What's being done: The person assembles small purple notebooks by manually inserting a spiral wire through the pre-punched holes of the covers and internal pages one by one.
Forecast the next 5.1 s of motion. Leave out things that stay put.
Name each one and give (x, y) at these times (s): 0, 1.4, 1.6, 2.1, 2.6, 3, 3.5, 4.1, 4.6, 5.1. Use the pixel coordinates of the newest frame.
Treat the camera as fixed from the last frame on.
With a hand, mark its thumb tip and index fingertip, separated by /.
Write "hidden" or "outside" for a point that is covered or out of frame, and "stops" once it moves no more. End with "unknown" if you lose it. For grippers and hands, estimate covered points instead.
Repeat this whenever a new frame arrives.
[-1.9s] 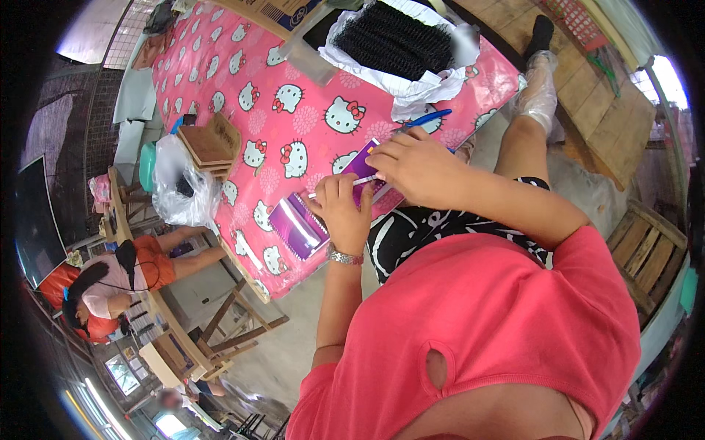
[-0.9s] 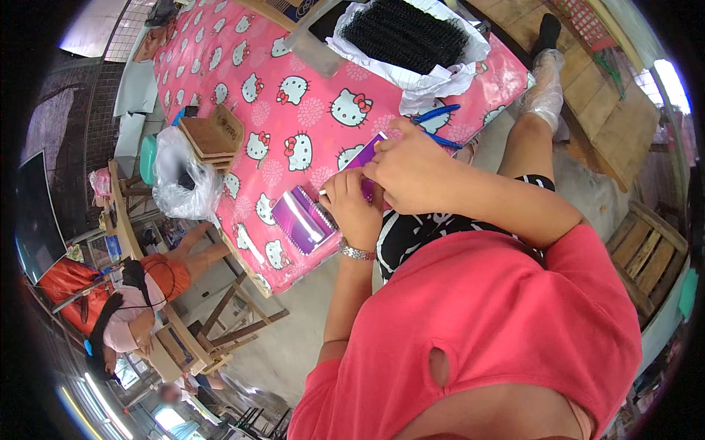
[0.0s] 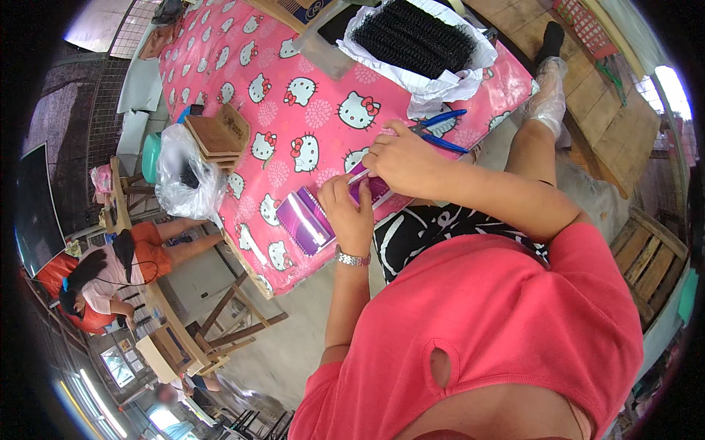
purple notebook: (359, 177) (368, 179) (370, 179) (364, 182) (362, 184) (358, 191) (362, 161) (367, 155) (361, 168) (372, 180)
blue-handled cutting pliers: (435, 129) (435, 129) (435, 129) (435, 129) (435, 129) (435, 129) (428, 132) (371, 200) (403, 219) (415, 215)
black spiral coil: (363, 173) (371, 177) (374, 177) (364, 180) (361, 185) (357, 190) (353, 157) (353, 158) (361, 168) (384, 188)
left hand: (361, 184)/(350, 176) (374, 185)/(362, 177) (376, 183)/(362, 175) (366, 189)/(354, 178) (367, 189)/(355, 179) (368, 188)/(356, 177) (344, 188)/(338, 183) (347, 192)/(344, 184) (334, 195)/(330, 182) (366, 170)/(363, 158)
right hand: (377, 173)/(377, 166) (400, 183)/(395, 177) (399, 182)/(396, 176) (393, 186)/(389, 178) (390, 190)/(383, 180) (380, 192)/(371, 179) (433, 141)/(421, 119) (375, 214)/(364, 185) (393, 212)/(384, 212) (424, 227)/(415, 206)

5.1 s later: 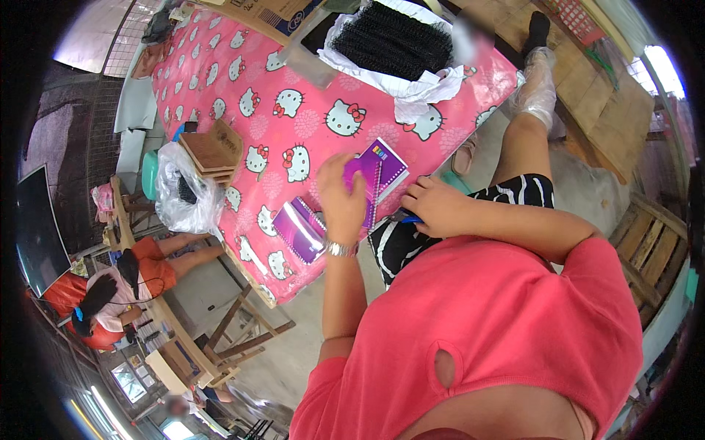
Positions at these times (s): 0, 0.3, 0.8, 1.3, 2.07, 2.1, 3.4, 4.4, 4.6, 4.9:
purple notebook: (363, 185) (358, 191) (361, 192) (361, 190) (264, 222) (269, 231) (296, 235) (296, 228) (295, 227) (295, 216)
blue-handled cutting pliers: (408, 218) (400, 224) (396, 225) (403, 221) (419, 146) (420, 145) (412, 131) (422, 123) stops
black spiral coil: (376, 192) (376, 195) (382, 194) (381, 192) (275, 217) (276, 217) (308, 228) hidden hidden hidden
left hand: (357, 175)/(354, 164) (360, 224)/(365, 235) (369, 220)/(380, 233) (370, 220)/(379, 228) (257, 261)/(251, 256) (257, 262)/(251, 256) (298, 194)/(285, 201) (307, 235)/(285, 229) (307, 230)/(285, 230) (333, 216)/(300, 207)
right hand: (419, 229)/(409, 208) (414, 229)/(401, 210) (411, 221)/(406, 210) (412, 232)/(410, 219) (421, 165)/(415, 140) (422, 162)/(417, 136) (419, 141)/(413, 112) (381, 52)/(384, 38) (378, 51)/(382, 40) (380, 37)/(371, 22)

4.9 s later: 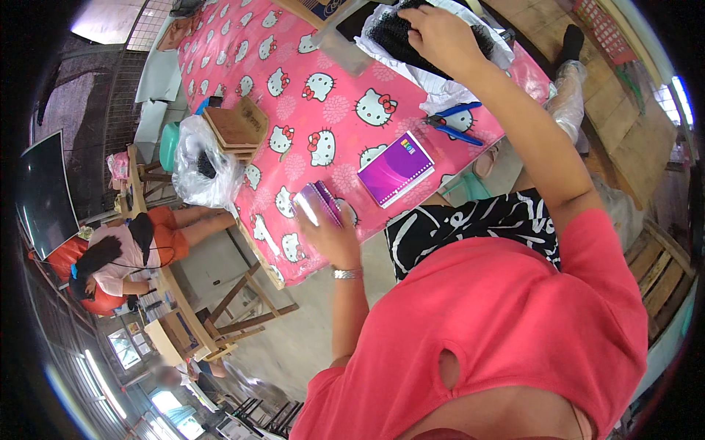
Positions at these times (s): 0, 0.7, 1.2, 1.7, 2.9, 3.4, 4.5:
purple notebook: (313, 203) (316, 218) stops
purple notebook: (395, 168) (386, 176) (393, 179) (389, 176) (394, 175) (395, 174) (381, 184)
black spiral coil: (403, 24) (414, 107) (417, 172) (414, 173) (409, 176) (405, 175) hidden
left hand: (350, 207)/(318, 195) (378, 196)/(380, 178) (389, 183)/(386, 173) (393, 179)/(386, 172) (404, 182)/(397, 170) (400, 183)/(394, 169) (390, 186)/(377, 178)
right hand: (413, 33)/(404, 17) (440, 176)/(428, 145) (424, 169)/(413, 161) (422, 169)/(409, 163) (423, 178)/(411, 162) (417, 180)/(405, 165) (407, 195)/(402, 183)

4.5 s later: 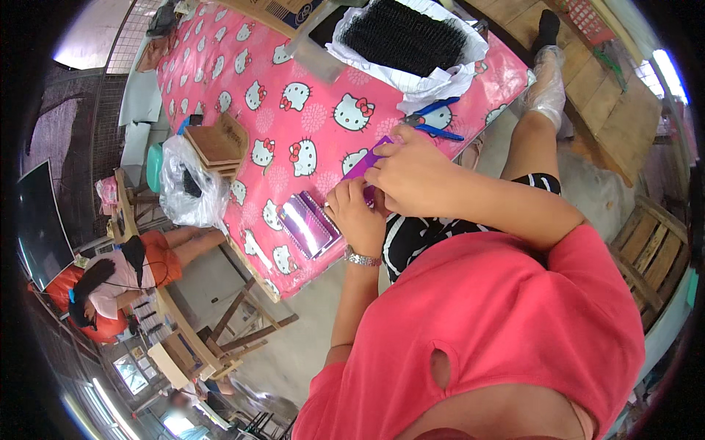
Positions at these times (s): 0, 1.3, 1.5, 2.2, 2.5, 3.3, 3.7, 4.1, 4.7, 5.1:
purple notebook: (367, 187) (350, 183) (353, 183) (354, 185) (356, 184) (355, 190) (356, 190) (351, 196) (350, 192) (345, 186)
left hand: (376, 188)/(362, 181) (352, 188)/(342, 182) (353, 191)/(342, 187) (359, 188)/(349, 185) (361, 185)/(349, 184) (360, 191)/(352, 185) (356, 189)/(351, 185) (356, 191)/(347, 186) (359, 189)/(346, 183) (350, 185)/(341, 184)
right hand: (394, 196)/(388, 184) (368, 180)/(365, 172) (367, 181)/(367, 175) (369, 180)/(373, 174) (365, 180)/(367, 175) (371, 187)/(374, 183) (379, 190)/(380, 182) (374, 192)/(371, 185) (376, 188)/(372, 181) (369, 177)/(363, 171)

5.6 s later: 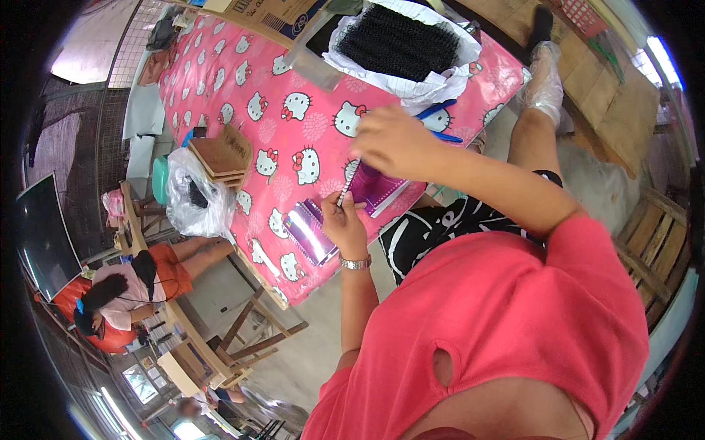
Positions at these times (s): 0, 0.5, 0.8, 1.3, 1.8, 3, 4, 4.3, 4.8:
purple notebook: (357, 176) (363, 168) (363, 168) (366, 162) (359, 179) (365, 192) (368, 195) (294, 273) (302, 233)
blue-handled cutting pliers: (434, 120) (422, 123) (420, 125) (375, 208) (383, 222) (401, 223) (406, 226) (413, 200) (423, 185)
black spiral coil: (349, 179) (354, 166) (354, 165) (355, 166) (359, 179) (384, 195) (386, 198) (298, 277) (312, 228)
left hand: (345, 195)/(343, 195) (347, 195)/(340, 190) (344, 196)/(342, 193) (351, 201)/(347, 192) (338, 208)/(335, 195) (369, 219)/(386, 228) (366, 222)/(377, 234) (284, 270)/(297, 289) (320, 263)/(311, 266)
right hand: (364, 158)/(369, 148) (431, 149)/(430, 120) (431, 139)/(433, 122) (386, 218)/(371, 192) (395, 223)/(388, 225) (411, 218)/(404, 207) (411, 242)/(416, 233) (417, 220)/(415, 201) (424, 201)/(421, 181)

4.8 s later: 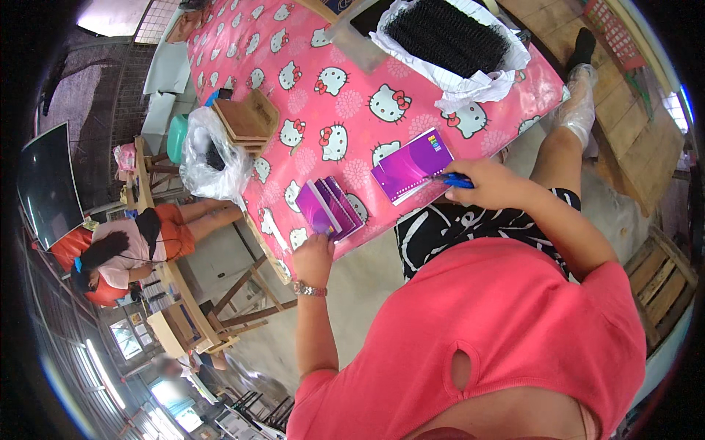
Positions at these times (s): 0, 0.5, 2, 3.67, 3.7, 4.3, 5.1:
purple notebook: (412, 165) (412, 165) (417, 165) (425, 172) (426, 172) (429, 176) (414, 183)
blue-handled cutting pliers: (452, 180) (448, 122) (473, 119) stops
black spiral coil: hidden hidden hidden (435, 174) (435, 173) (428, 179) (410, 187)
left hand: (330, 242)/(322, 244) (204, 190)/(214, 187) (410, 175)/(402, 164) (419, 181)/(412, 168) (420, 179)/(413, 165) (420, 186)/(415, 173) (409, 187)/(401, 178)
right hand: (450, 197)/(449, 177) (457, 135)/(448, 109) (441, 207)/(433, 152) (443, 177)/(429, 163) (442, 175)/(428, 158) (428, 187)/(420, 168) (430, 200)/(426, 186)

